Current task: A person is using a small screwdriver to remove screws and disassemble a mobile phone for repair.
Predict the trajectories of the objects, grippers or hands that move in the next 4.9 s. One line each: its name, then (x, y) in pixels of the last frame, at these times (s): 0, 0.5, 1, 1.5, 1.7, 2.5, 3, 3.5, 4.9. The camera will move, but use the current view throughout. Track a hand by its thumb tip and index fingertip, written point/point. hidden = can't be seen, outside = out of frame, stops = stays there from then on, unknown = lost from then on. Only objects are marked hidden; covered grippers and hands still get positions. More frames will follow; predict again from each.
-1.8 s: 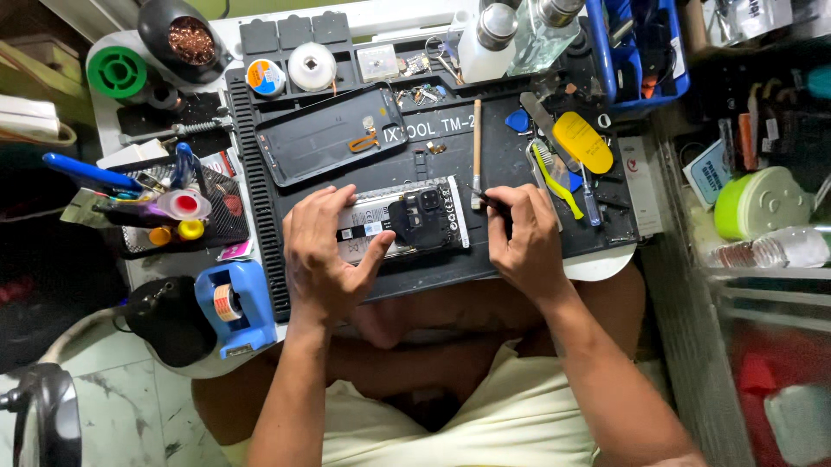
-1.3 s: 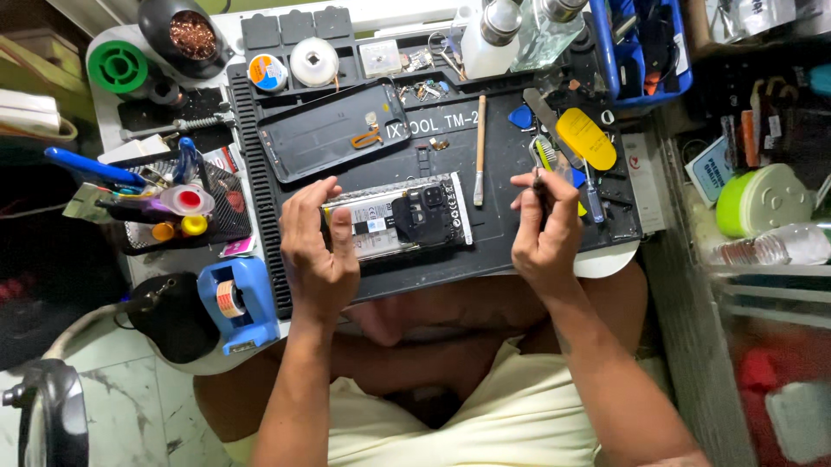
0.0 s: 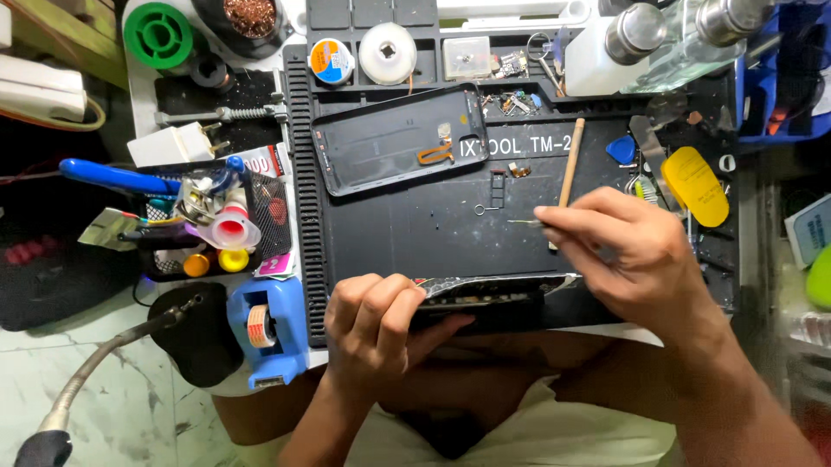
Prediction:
opened mobile phone: (470, 298) (467, 299) (446, 275) (450, 279) (450, 279) (450, 279) (450, 279) (450, 279) (457, 274)
black and silver precision screwdriver: (571, 231) (489, 220) (570, 187) (580, 252) (587, 258) (583, 247) (582, 245) (580, 243) (575, 250)
black honeycomb-pattern pouch: (493, 283) (490, 283) (481, 238) (471, 232) stops
left hand: (469, 315)/(418, 293) (471, 315)/(419, 292) (465, 285)/(413, 237) (509, 270)/(502, 245) (518, 263)/(519, 254) (514, 245)/(517, 242) (511, 241)/(513, 239) (510, 238)/(514, 236) (450, 226)/(456, 229)
right hand: (549, 233)/(539, 216) (475, 217)/(458, 211) (548, 193)/(533, 175) (567, 256)/(553, 238) (567, 264)/(553, 246) (566, 252)/(555, 232) (562, 248)/(552, 230) (563, 244)/(552, 231) (575, 249)/(546, 255)

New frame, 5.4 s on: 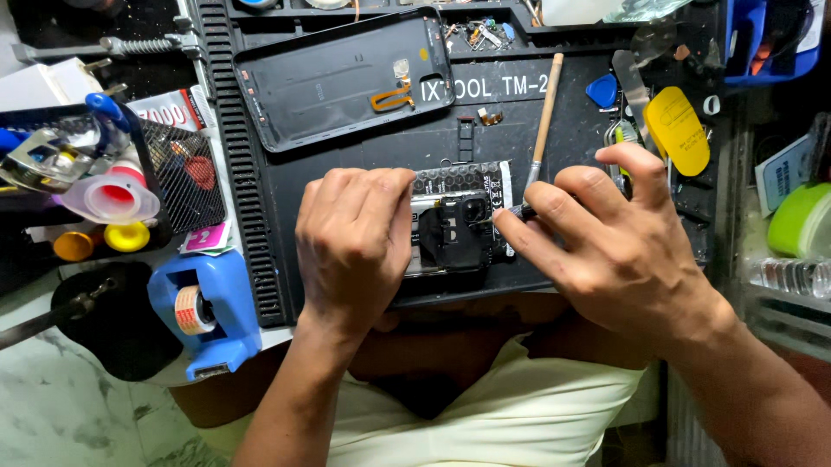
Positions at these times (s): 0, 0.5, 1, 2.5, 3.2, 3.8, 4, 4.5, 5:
black and silver precision screwdriver: (532, 210) (544, 221) hidden (507, 243) (506, 243) (503, 238) (501, 236) (499, 231) (498, 223)
left hand: (402, 180)/(410, 180) (400, 180)/(413, 182) (392, 190)/(406, 191) (384, 198)/(398, 194) (386, 196)/(396, 194) (384, 198)/(395, 197) (384, 199)/(396, 196) (384, 197)/(395, 196) (387, 195)/(396, 187)
right hand: (534, 206)/(505, 213) (508, 248)/(493, 227) (540, 217)/(525, 232) (493, 220)/(478, 207) (494, 224)/(460, 191) (499, 237)/(471, 209) (509, 229)/(469, 213) (502, 234)/(474, 200) (503, 233)/(486, 204)

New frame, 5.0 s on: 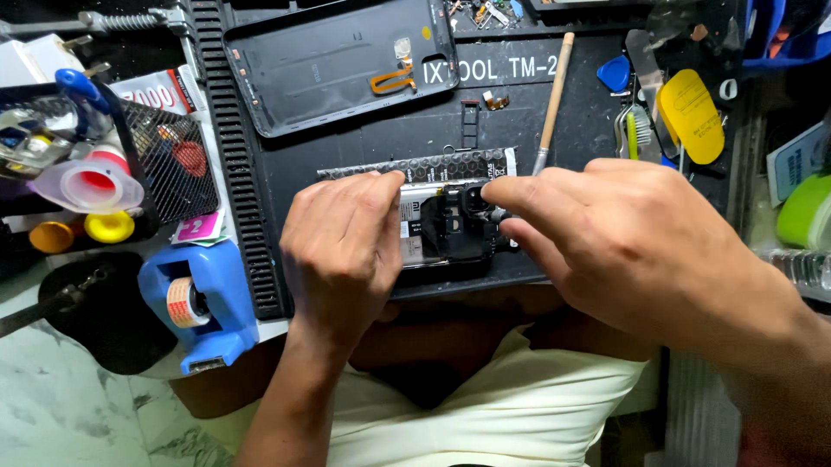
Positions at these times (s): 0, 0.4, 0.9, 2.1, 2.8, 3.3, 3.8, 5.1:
black and silver precision screwdriver: (506, 217) (576, 208) (572, 191) (603, 191) (597, 204) (587, 210) stops
left hand: (390, 187)/(399, 178) (382, 193)/(382, 187) (374, 179)/(377, 170) (398, 172)/(382, 189) stops
right hand: (511, 227)/(494, 196) (560, 223)/(603, 191) (579, 196)/(592, 193) (608, 192)/(620, 184) (604, 201)/(616, 196) (593, 212)/(605, 204) stops

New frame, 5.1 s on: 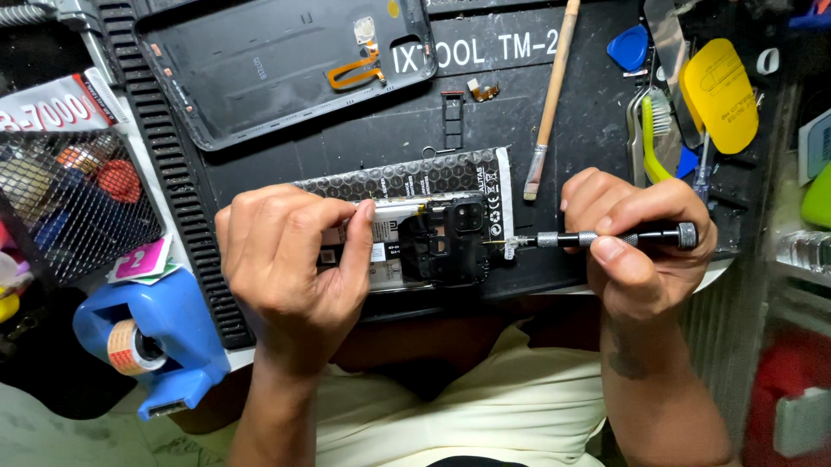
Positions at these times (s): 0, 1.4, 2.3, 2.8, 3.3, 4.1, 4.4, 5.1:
opened mobile phone: (383, 245) (384, 250) (385, 258) (385, 258) (384, 272) (399, 269) (405, 252) (399, 254)
black and silver precision screwdriver: (595, 239) (599, 189) (602, 181) (591, 173) (594, 179) (607, 218) stops
left hand: (364, 195)/(351, 218) (319, 210)/(316, 215) (337, 155)/(339, 163) (370, 323)/(313, 285) (400, 313)/(335, 241) (283, 211)/(330, 198) (259, 231)/(322, 180) (286, 261)/(322, 192)
right hand: (601, 241)/(615, 229) (590, 202)/(624, 206) (611, 190)/(617, 206) (589, 203)/(607, 212) (556, 240)/(599, 212) (438, 311)/(466, 222) (444, 304)/(471, 212) (443, 291)/(465, 195)

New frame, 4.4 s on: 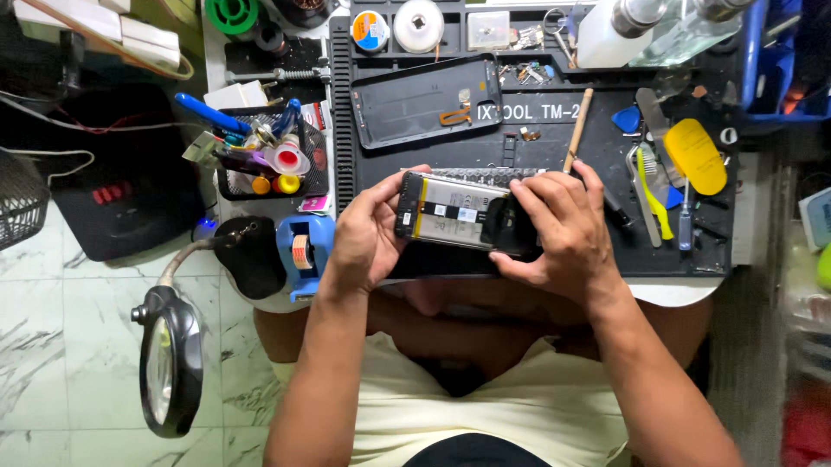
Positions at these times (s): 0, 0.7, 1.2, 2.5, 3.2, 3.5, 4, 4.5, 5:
opened mobile phone: (467, 215) (464, 217) (464, 213) (468, 215) (452, 216) (474, 237) (462, 223) stops
left hand: (386, 185)/(424, 167) (399, 204)/(423, 172) (401, 198)/(424, 170) (403, 197)/(426, 170) (478, 192)/(459, 167) (511, 223)/(505, 182) (491, 254)/(482, 183) (477, 234)/(470, 194) (473, 237)/(470, 190)
right hand: (489, 253)/(513, 185) (489, 247)/(510, 181) (488, 244)/(510, 182) (490, 248)/(514, 184) (514, 250)/(549, 188) (515, 242)/(527, 183) (501, 241)/(515, 202) (509, 231)/(518, 229) (521, 226)/(519, 227)

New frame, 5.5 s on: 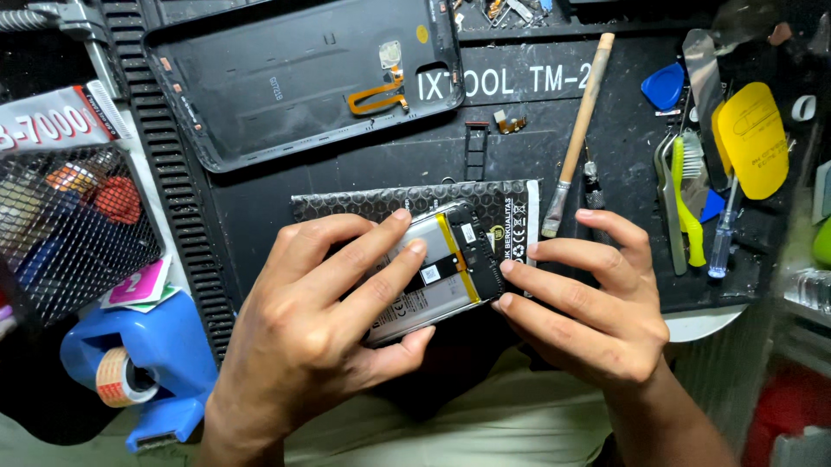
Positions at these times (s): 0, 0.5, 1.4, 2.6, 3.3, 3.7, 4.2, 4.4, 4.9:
opened mobile phone: (415, 283) (417, 280) (380, 286) (394, 308) stops
black and silver precision screwdriver: (593, 192) (593, 192) (593, 192) (683, 202) (689, 224) (672, 250) (613, 368) (625, 378) (624, 386)
left hand: (431, 313)/(416, 248) (432, 310)/(418, 246) (423, 315)/(418, 245) (352, 146)/(353, 131) (372, 136)/(365, 146) (385, 154)/(387, 158) (496, 358)/(505, 347) (500, 369)/(505, 353) (505, 377)/(503, 363)
right hand: (508, 303)/(501, 303) (511, 301)/(501, 300) (591, 300)/(582, 286) (675, 204)/(675, 167) (684, 226)/(682, 192) (666, 253)/(659, 222) (587, 369)/(580, 369) (593, 375)/(590, 384) (597, 387)/(586, 391)

